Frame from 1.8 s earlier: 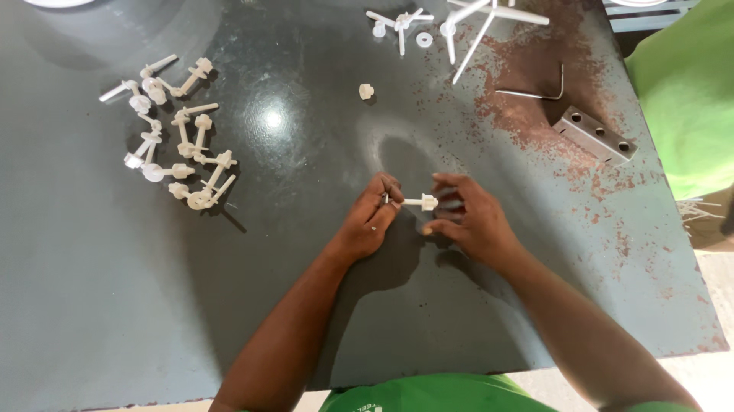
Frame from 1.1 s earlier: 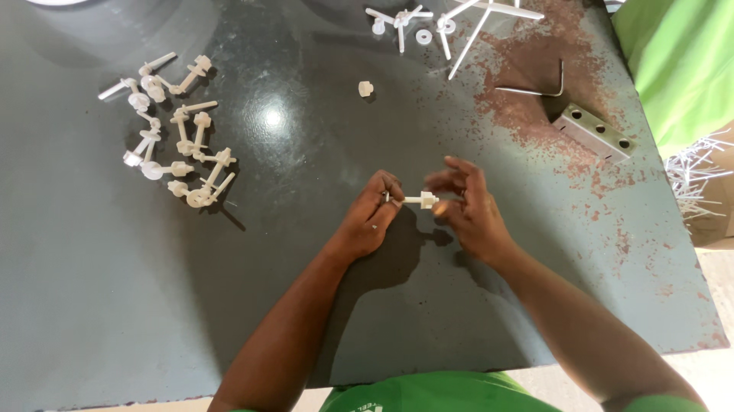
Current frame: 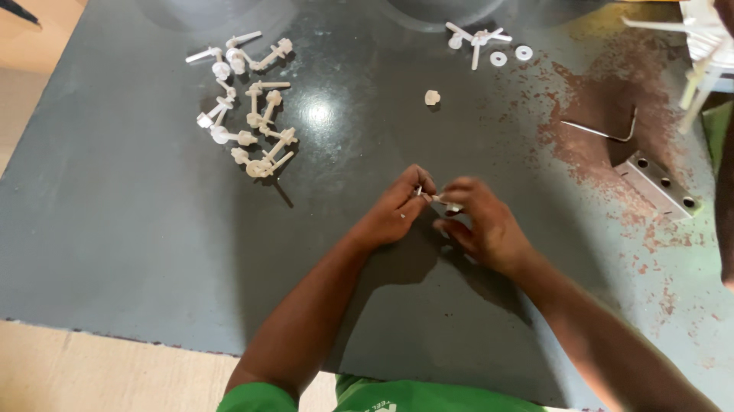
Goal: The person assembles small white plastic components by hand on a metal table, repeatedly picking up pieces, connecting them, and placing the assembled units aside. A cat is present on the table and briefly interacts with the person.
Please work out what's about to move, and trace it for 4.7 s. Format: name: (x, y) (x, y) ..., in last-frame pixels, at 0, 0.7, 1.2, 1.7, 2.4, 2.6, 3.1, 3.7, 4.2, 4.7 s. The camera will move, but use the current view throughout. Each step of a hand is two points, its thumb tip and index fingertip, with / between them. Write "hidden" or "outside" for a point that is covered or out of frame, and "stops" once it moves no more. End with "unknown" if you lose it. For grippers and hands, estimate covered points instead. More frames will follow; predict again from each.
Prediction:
white L-shaped plastic bolt with nut: (438, 200) (273, 134) (271, 173) (291, 176) stops
white L-shaped plastic bolt: (461, 32) (444, 28) (383, 94) (422, 220) (457, 188) (440, 190) (438, 196) (443, 202) (427, 185) (440, 203)
white L-shaped plastic bolt: (479, 42) (438, 66) (410, 83) (448, 206) (461, 232) stops
white plastic nut: (432, 98) (432, 98) (389, 136) (417, 227) (425, 254) (425, 254) (425, 254) (425, 254) (425, 254) (488, 208)
white plastic nut: (455, 42) (455, 42) (391, 103) (392, 144) (394, 216) (394, 216) (394, 216) hidden hidden hidden
white plastic washer: (523, 53) (506, 45) (449, 81) (482, 196) (483, 204) (483, 207) (484, 212) (450, 200) (435, 196) (420, 192)
left hand: (426, 197)/(431, 191) (286, 147)/(282, 136) (307, 147)/(299, 140) (417, 210)/(415, 185) (414, 199)/(428, 175) (421, 192)/(426, 181) (422, 189)/(426, 185) (427, 193)/(432, 186) (415, 177)/(422, 171) (437, 193)/(427, 190)
right hand: (443, 226)/(449, 198) (435, 54)/(465, 15) (393, 116)/(395, 90) (443, 236)/(436, 210) (447, 188)/(446, 180) (431, 200)/(430, 186) (484, 218)/(483, 201) (455, 211)/(456, 193) (441, 205)/(461, 184) (484, 218)/(486, 208)

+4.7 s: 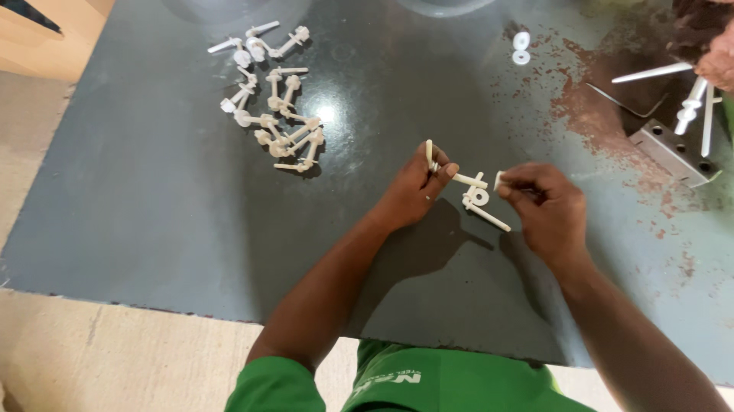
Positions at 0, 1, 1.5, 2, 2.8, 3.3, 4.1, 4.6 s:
white plastic nut: (501, 183) (484, 185) (483, 179) (482, 186) (479, 185) (479, 191) stops
right hand: (498, 191)/(501, 180) (495, 190)/(494, 182) (497, 218)/(478, 216) (510, 207)/(488, 200) (515, 213)/(500, 188) (505, 216)/(494, 202) (502, 217)/(488, 207) (523, 205)/(507, 202)

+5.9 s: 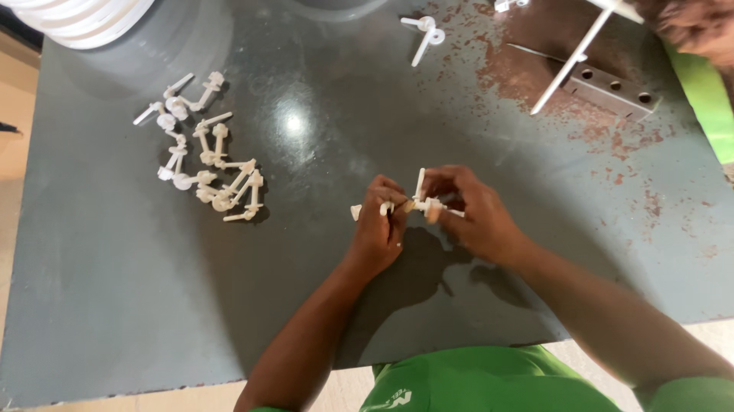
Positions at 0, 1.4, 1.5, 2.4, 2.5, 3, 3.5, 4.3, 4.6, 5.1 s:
white L-shaped plastic bolt: (409, 206) (234, 170) (233, 184) stops
white L-shaped plastic bolt: (421, 192) (409, 206) (414, 203) (366, 185) (380, 192) (412, 206) (312, 162) (389, 201) stops
white plastic nut: (432, 209) (252, 172) (242, 170) stops
white plastic nut: (356, 212) (356, 212) (356, 212) (356, 212) (356, 212) (356, 212) (356, 212) (428, 193) stops
white plastic washer: (425, 198) (425, 198) (425, 198) (433, 195) (434, 195) (409, 205) (310, 167) (375, 202) (375, 203) hidden
left hand: (406, 205)/(399, 199) (273, 185)/(260, 151) (318, 183)/(322, 159) (357, 187)/(355, 174) (370, 193)/(368, 181) (399, 207)/(399, 197) (301, 170)/(309, 161) (381, 210)/(376, 196) stops
right hand: (429, 216)/(427, 177) (426, 215)/(417, 189) (428, 216)/(420, 192) (433, 204)/(428, 196) (431, 202)/(425, 190) (414, 215)/(414, 195) (383, 197)/(378, 176) (430, 204)/(429, 190) stops

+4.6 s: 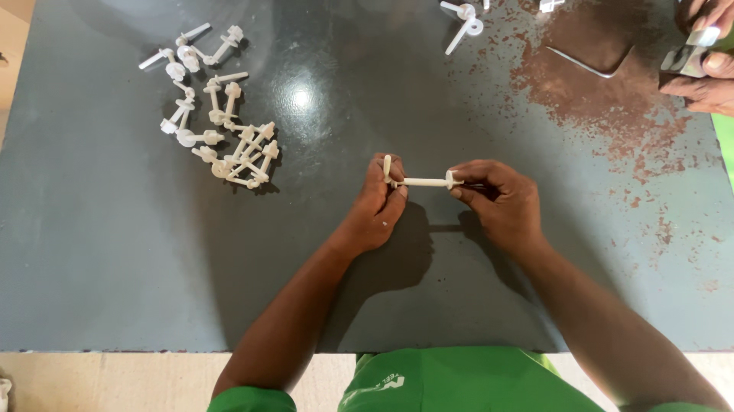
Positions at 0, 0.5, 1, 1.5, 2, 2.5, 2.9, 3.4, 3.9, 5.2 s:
white L-shaped plastic bolt: (415, 182) (418, 180) (425, 185) (410, 180) (412, 185) (420, 191) (417, 191) (417, 194) (418, 195) (426, 200)
white plastic nut: (452, 180) (448, 181) (458, 187) (440, 180) (439, 190) (445, 195) (440, 193) (439, 197) (439, 200) (447, 206)
left hand: (402, 191)/(398, 180) (406, 191)/(402, 181) (411, 194)/(408, 187) (403, 191)/(395, 183) (404, 194)/(398, 185) (411, 200)/(407, 191) (409, 199)/(405, 189) (408, 200)/(404, 188) (408, 200)/(404, 188) (416, 205)/(413, 196)
right hand: (456, 189)/(456, 174) (452, 192)/(452, 175) (470, 169)/(457, 202) (487, 203)/(463, 198) (470, 207)/(444, 183) (445, 183)/(434, 187) (439, 187)/(434, 171) (439, 196)/(436, 171) (435, 207)/(436, 182) (446, 189)/(436, 187)

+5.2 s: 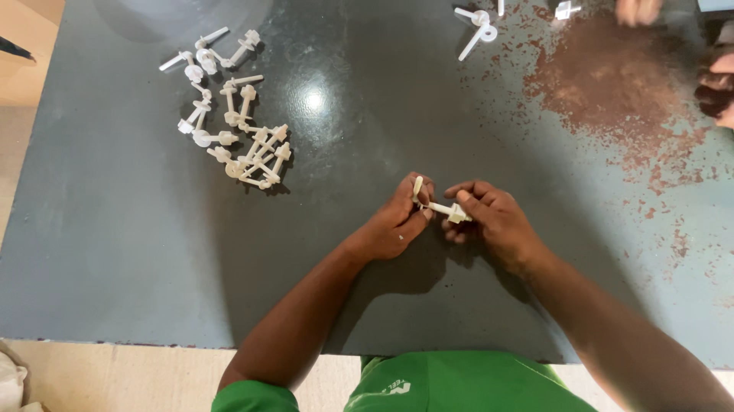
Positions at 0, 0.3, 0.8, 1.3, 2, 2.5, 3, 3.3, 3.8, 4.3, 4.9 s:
white L-shaped plastic bolt: (437, 207) (435, 205) (422, 206) (263, 160) hidden hidden hidden hidden hidden hidden hidden
white plastic nut: (458, 213) (456, 212) (437, 216) (274, 159) hidden hidden hidden hidden hidden hidden hidden
white L-shaped plastic bolt: (475, 37) (475, 37) (475, 37) (475, 37) (447, 43) (452, 196) (477, 195) (460, 204) (441, 208) (458, 203) (446, 186)
white L-shaped plastic bolt: (500, 7) (500, 7) (500, 7) (500, 7) outside (423, 143) (440, 146) stops
left hand: (427, 212)/(424, 203) (426, 213)/(422, 203) (415, 204)/(414, 192) (275, 154)/(211, 150) (376, 169)/(361, 148) (385, 159)/(376, 146) (400, 161)/(394, 148) (436, 199)/(441, 177) (436, 200)/(436, 187) (459, 174)/(450, 179) (448, 162)/(441, 177)
right hand: (457, 197)/(447, 194) (450, 203)/(443, 195) (448, 198)/(427, 206) (426, 212)/(428, 198) (434, 32)/outside (448, 184)/(430, 172) (475, 165)/(468, 155) (451, 179)/(447, 174) (444, 186)/(442, 175) (474, 160)/(463, 157) (480, 151)/(476, 156)

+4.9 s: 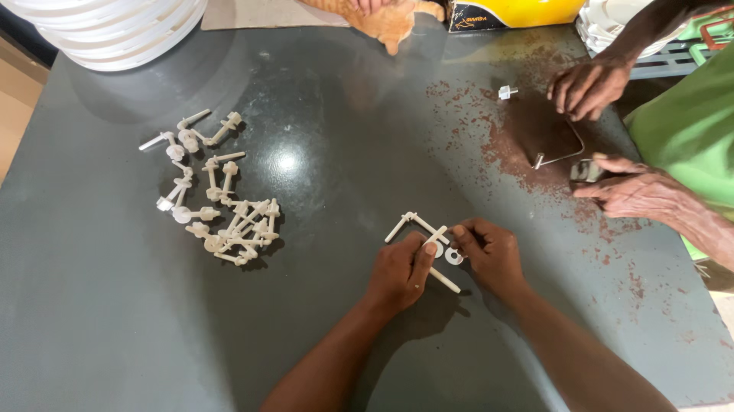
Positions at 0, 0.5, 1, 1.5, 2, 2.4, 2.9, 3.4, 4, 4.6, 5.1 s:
white plastic washer: (454, 255) (454, 255) (454, 255) (454, 255) (454, 255) (454, 255) (454, 255) (454, 255) (454, 255) (461, 277) (469, 258)
white L-shaped plastic bolt: (436, 272) (422, 257) (409, 243) (413, 244) (414, 245) (413, 244) (414, 244) (410, 241) (408, 249) (418, 251) (435, 264)
white plastic nut: hidden hidden hidden hidden hidden hidden hidden (438, 142) (444, 183) (461, 232) (479, 284)
left hand: (432, 244)/(425, 257) (407, 233)/(409, 244) (392, 229)/(395, 240) (395, 229)/(398, 239) (395, 230)/(397, 242) (393, 230)/(397, 243) (395, 230)/(397, 242) (391, 230)/(395, 235) (391, 228)/(394, 241) (399, 234)/(401, 242) (416, 242)/(414, 251)
right hand: (457, 229)/(453, 233) (454, 234)/(452, 237) (447, 240)/(448, 243) (445, 244)/(447, 247) (443, 244)/(447, 246) (442, 245)/(445, 246) (443, 244)/(445, 246) (452, 221)/(452, 209) (447, 183)/(449, 178) (461, 279)/(463, 271) (471, 265)/(466, 247)

